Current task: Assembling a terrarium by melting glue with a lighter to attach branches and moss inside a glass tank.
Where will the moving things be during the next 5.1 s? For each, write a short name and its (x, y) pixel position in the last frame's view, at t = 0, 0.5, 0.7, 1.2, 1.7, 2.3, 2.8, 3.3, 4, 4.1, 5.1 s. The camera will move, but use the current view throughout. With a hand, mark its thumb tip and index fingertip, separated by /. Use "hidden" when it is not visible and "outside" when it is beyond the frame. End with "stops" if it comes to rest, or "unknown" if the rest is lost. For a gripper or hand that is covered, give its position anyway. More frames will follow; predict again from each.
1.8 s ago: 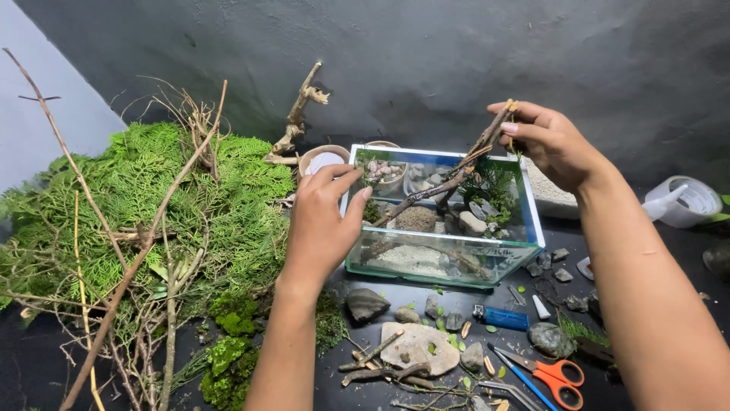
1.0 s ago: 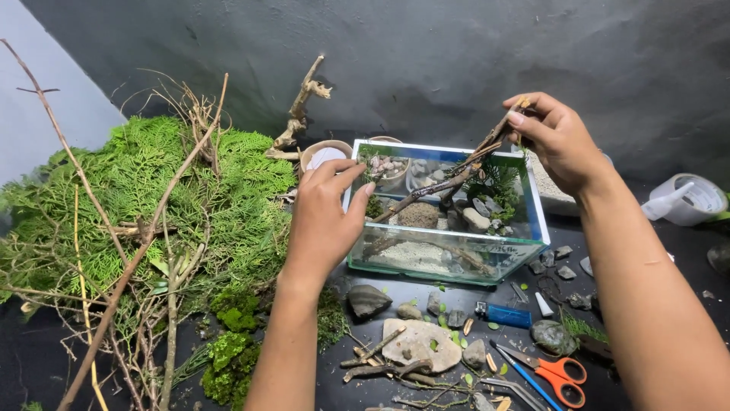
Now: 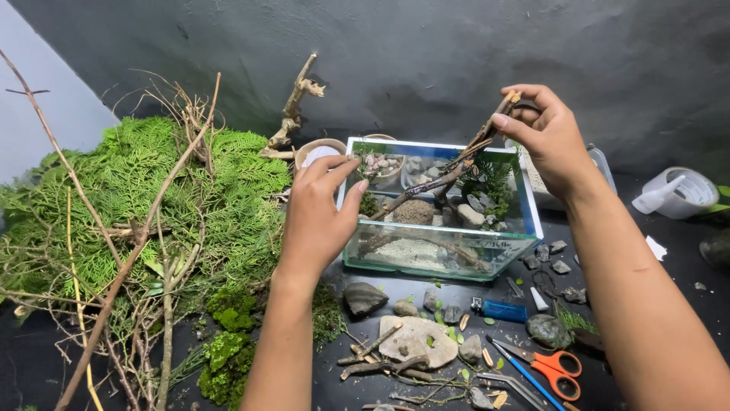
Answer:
left hand: (363, 180)/(360, 162) (363, 182)/(359, 163) (362, 182)/(359, 164) (364, 181)/(360, 163) (364, 180)/(361, 164) (363, 179)/(361, 165) (360, 182)/(359, 168) (335, 167)/(312, 150) (305, 156)/(288, 140) (307, 156)/(289, 140) (313, 159)/(294, 140)
right hand: (494, 119)/(504, 88) (491, 122)/(499, 94) (495, 123)/(503, 95) (494, 118)/(500, 92) (493, 118)/(499, 96) (494, 121)/(494, 98) (497, 121)/(500, 93) (532, 109)/(533, 89) (490, 131)/(511, 93) (490, 131)/(512, 94) (491, 132)/(536, 78)

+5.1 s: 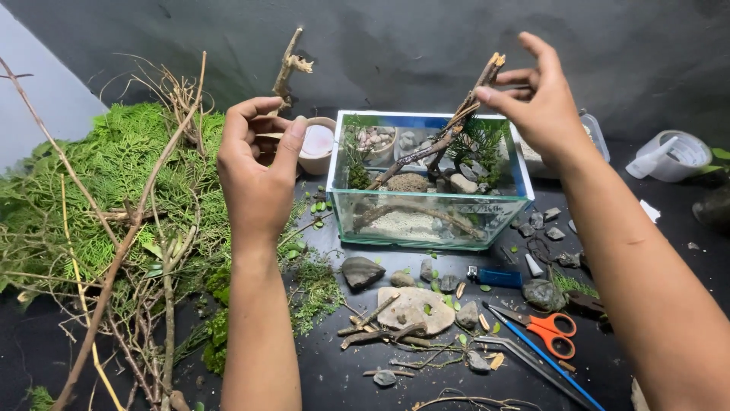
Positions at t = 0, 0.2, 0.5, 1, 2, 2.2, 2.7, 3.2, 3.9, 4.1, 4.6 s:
forked brown branch: (446, 139) (446, 139) (447, 139) (448, 140) (446, 141) (448, 140) (457, 148) (449, 145) (446, 138) (440, 135) (436, 122)
left hand: (299, 122)/(279, 105) (296, 120)/(273, 104) (298, 120)/(277, 103) (302, 122)/(283, 104) (297, 123)/(278, 105) (298, 121)/(279, 105) (299, 121)/(280, 105) (312, 123)/(298, 109) (431, 167)/(418, 153) (400, 165)/(402, 151) (388, 162)/(385, 154)
right hand: (479, 94)/(523, 37) (486, 94)/(514, 50) (473, 102)/(481, 71) (472, 111)/(468, 77) (484, 84)/(478, 72) (485, 94)/(479, 70) (500, 105)/(502, 79) (495, 94)/(490, 70) (490, 87)/(483, 64) (478, 77)/(473, 51) (470, 69)/(459, 38)

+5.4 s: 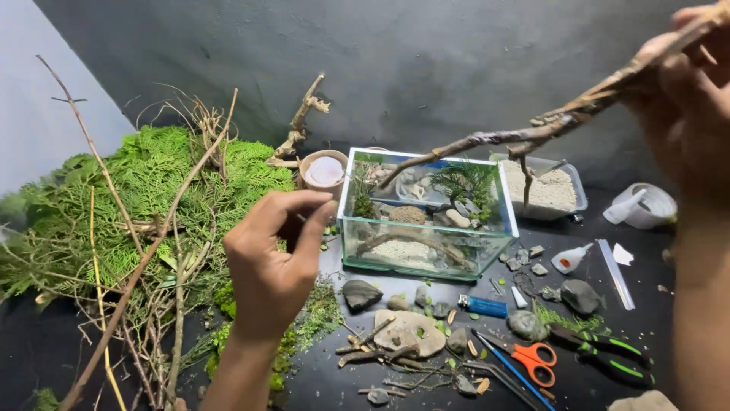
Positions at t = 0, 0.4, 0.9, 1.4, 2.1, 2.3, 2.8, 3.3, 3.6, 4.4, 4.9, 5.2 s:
forked brown branch: (547, 128) (526, 300) (494, 349) (479, 355) (468, 358) (455, 351) (447, 342) (456, 338) (453, 336) (446, 347) (434, 331) (450, 324)
small white glue bottle: (569, 259) (569, 259) (569, 259) (569, 259) (569, 259) (569, 259) (569, 259) (569, 259) (574, 258) (468, 327) (464, 329) (534, 321)
left hand: (328, 211)/(326, 203) (347, 293)/(341, 300) (420, 350)/(447, 334) (385, 355)/(431, 346) (402, 363)/(412, 349) (403, 356)/(406, 341) (398, 350)/(398, 334) (401, 349)/(399, 334) (396, 346)/(396, 335) (398, 355)/(402, 323) (392, 346)/(395, 329) (385, 341)/(389, 328)
right hand: (668, 64)/(677, 25) (622, 277)/(634, 247) (571, 332)/(576, 309) (559, 341)/(553, 305) (527, 337)/(522, 315) (516, 332)/(529, 299) (528, 335)/(540, 302) (589, 278)/(607, 258) (563, 262)/(580, 269) (474, 337)/(461, 318) (474, 337)/(466, 318) (531, 330)/(537, 316)

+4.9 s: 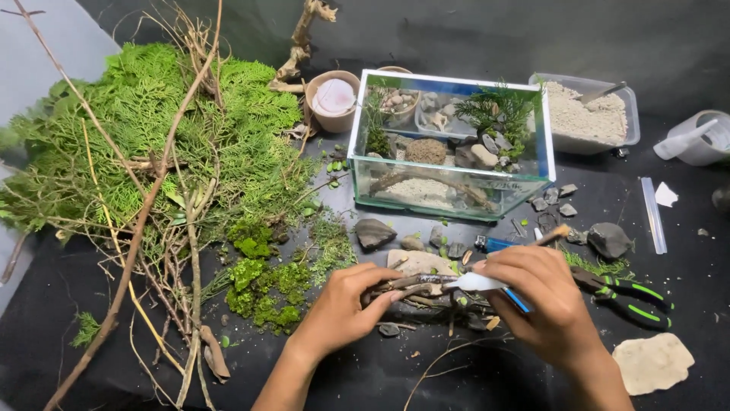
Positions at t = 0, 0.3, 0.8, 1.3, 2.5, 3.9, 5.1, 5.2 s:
forked brown branch: (445, 281) (462, 274) (461, 272) (457, 264) (439, 259) (438, 273) stops
small white glue bottle: (477, 282) (555, 276) (624, 190) (615, 188) stops
translucent hot glue stick: (649, 213) (649, 213) (649, 213) (649, 213) (649, 213) (652, 205) (543, 218) (554, 216)
left hand: (400, 295)/(404, 276) (394, 288)/(398, 274) (388, 285)/(394, 274) (386, 281)/(394, 263) (349, 276)/(366, 263) (355, 285)/(371, 272) stops
right hand: (486, 289)/(480, 272) (549, 285)/(558, 271) (615, 197)/(639, 189) (602, 194)/(621, 199) (489, 324)/(496, 330) (661, 235)/(671, 235) (533, 234)/(534, 234) (543, 236)/(537, 236)

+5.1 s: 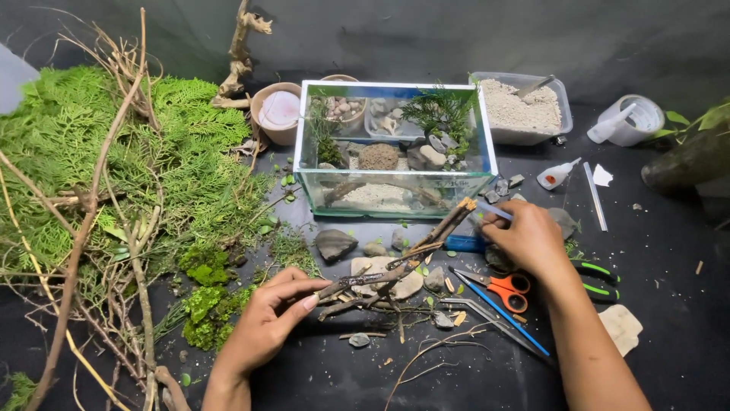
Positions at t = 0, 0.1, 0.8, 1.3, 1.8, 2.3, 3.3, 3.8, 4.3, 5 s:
forked brown branch: (396, 273) (396, 274) (396, 271) (397, 271) (406, 270) (404, 266) (392, 267) (398, 260) (392, 234) (392, 233)
translucent hot glue stick: (495, 210) (504, 207) (495, 310) (468, 317) (674, 240) (628, 219) (436, 291) (456, 286) (436, 259) (438, 273)
left hand: (316, 299)/(331, 283) (316, 299)/(332, 284) (324, 295)/(339, 279) (326, 295)/(340, 279) (330, 297)/(342, 280) (330, 296)/(340, 280) (332, 293)/(339, 272) (325, 287)/(336, 269) (329, 263)/(337, 245) (309, 258)/(305, 237)
right hand: (486, 227)/(488, 226) (495, 227)/(490, 228) (469, 306)/(464, 283) (445, 314)/(439, 298) (632, 230)/(638, 219) (599, 224)/(610, 223) (439, 299)/(430, 289) (457, 290)/(450, 279) (438, 271)/(433, 264) (441, 277)/(438, 259)

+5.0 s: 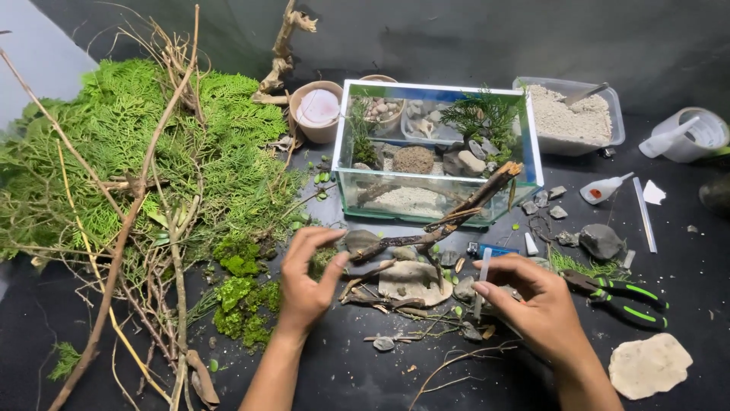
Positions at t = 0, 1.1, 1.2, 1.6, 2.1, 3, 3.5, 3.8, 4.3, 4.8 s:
translucent hot glue stick: (481, 283) (359, 271) (347, 257) (361, 251) (388, 281) (368, 271) (353, 272) (350, 260) (365, 267) (370, 268)
blue lighter: (494, 251) (493, 253) (492, 252) (546, 226) (465, 302) (464, 313) (435, 305) (427, 293) stops
left hand: (344, 256)/(341, 235) (350, 253)/(352, 245) (343, 236)/(342, 226) (356, 260)/(361, 245) (380, 295)/(396, 268) (356, 266)/(350, 254) (343, 275)/(335, 265) (345, 264)/(338, 252) (358, 269)/(353, 258) (359, 268)/(353, 258)
right hand: (479, 287)/(476, 267) (500, 265)/(494, 246) (500, 267)/(494, 247) (551, 237)/(544, 211) (480, 306)/(443, 306) (471, 302)/(450, 323) (435, 286)/(423, 317) (438, 271)/(417, 301) (441, 274)/(414, 291) (442, 274)/(419, 290)

